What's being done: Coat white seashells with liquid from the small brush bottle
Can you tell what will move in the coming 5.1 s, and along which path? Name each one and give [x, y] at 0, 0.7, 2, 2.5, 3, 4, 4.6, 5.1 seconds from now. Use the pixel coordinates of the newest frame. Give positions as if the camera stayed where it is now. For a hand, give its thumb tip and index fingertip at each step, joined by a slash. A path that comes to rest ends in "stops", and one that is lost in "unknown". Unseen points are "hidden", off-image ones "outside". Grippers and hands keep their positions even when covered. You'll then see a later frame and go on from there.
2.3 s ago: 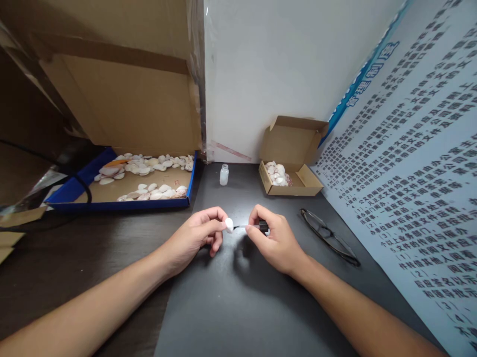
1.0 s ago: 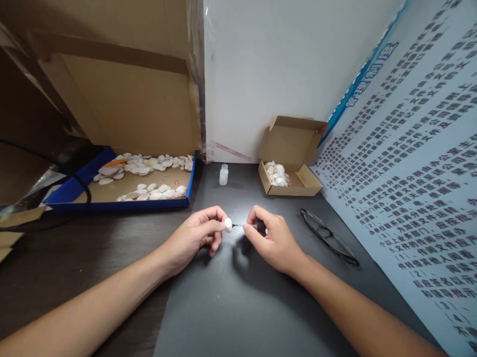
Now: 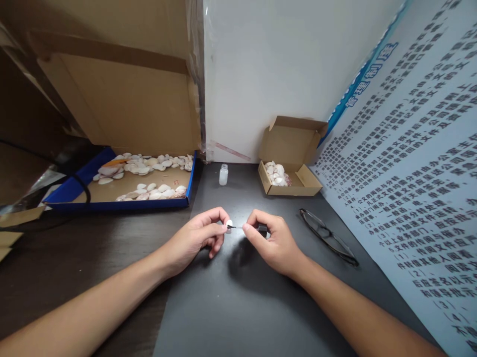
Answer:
small brush with black cap: [247, 228] [251, 225] [251, 227] [248, 231] [245, 232] [243, 236] stops
white seashell: [229, 225] [229, 226] [227, 224] [228, 225] [168, 180] [162, 171] hidden hidden
left hand: [230, 228]/[227, 229] [231, 230]/[227, 229] [227, 224]/[224, 227] [227, 224]/[224, 226] [165, 179]/[167, 181] [160, 178]/[163, 177] [164, 177]/[161, 181] [192, 166]/[189, 162]
right hand: [245, 226]/[251, 236] [247, 224]/[254, 232] [247, 230]/[254, 233] [244, 234]/[249, 237] [242, 233]/[247, 239] [239, 237]/[245, 244] stops

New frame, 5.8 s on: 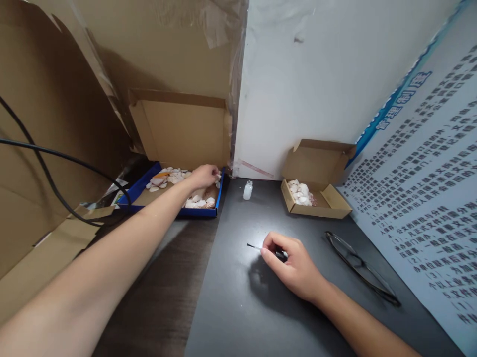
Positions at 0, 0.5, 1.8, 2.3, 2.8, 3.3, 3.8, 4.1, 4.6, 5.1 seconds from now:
small brush with black cap: [267, 251] [282, 221] [256, 178] [256, 179] [256, 179] [257, 179] [259, 177] [262, 177] [258, 179] [263, 178]
white seashell: [218, 177] [254, 202] hidden hidden hidden hidden hidden hidden hidden hidden
left hand: [221, 177]/[218, 177] [258, 208]/[252, 207] [251, 192]/[251, 190] [254, 193]/[253, 189] [254, 193]/[254, 189] [253, 194]/[254, 190] stops
right hand: [263, 251]/[268, 259] [279, 221]/[280, 228] [258, 178]/[255, 176] [257, 179]/[253, 178] [256, 183]/[251, 180] [257, 182]/[251, 179] [260, 180]/[254, 177] [263, 176]/[258, 174] [259, 182]/[253, 179] [263, 176]/[257, 174]

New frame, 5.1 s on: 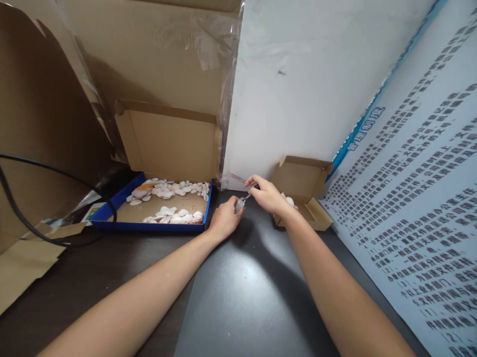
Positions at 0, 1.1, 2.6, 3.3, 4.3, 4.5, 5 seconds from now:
small brush with black cap: [251, 191] [258, 190] [255, 250] [259, 250] [255, 253] [259, 251] [254, 253]
left hand: [242, 209]/[240, 206] [233, 230]/[231, 229] [243, 255]/[237, 253] [245, 251]/[234, 253] [243, 255]/[232, 255] [244, 253]/[233, 254] [246, 260]/[240, 256]
right hand: [252, 190]/[246, 188] [257, 185]/[256, 188] [252, 254]/[250, 252] [256, 252]/[254, 252] [252, 255]/[251, 256] [255, 254]/[255, 254] [252, 256]/[250, 256]

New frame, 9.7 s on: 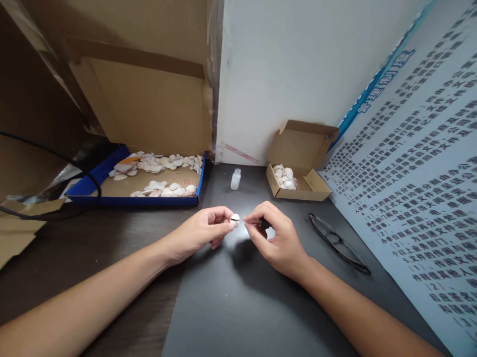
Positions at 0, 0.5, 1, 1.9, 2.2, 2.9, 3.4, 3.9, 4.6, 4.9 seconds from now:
small brush with black cap: [250, 222] [260, 217] [254, 223] [258, 223] [256, 224] [259, 222] [259, 217] [253, 222] [252, 224] [258, 221]
left hand: [240, 225]/[235, 227] [241, 223]/[234, 227] [244, 226]/[234, 227] [240, 227]/[233, 228] [242, 228]/[234, 230] [240, 222]/[234, 225] [239, 224]/[234, 225] [241, 224]/[236, 226] [237, 215]/[231, 219] [238, 214]/[232, 220]
right hand: [250, 226]/[247, 228] [257, 221]/[256, 222] [249, 225]/[249, 226] [255, 224]/[254, 226] [251, 226]/[250, 228] [258, 225]/[258, 226] [261, 219]/[257, 221] [253, 225]/[250, 225] [250, 229]/[250, 228] [254, 224]/[257, 227]

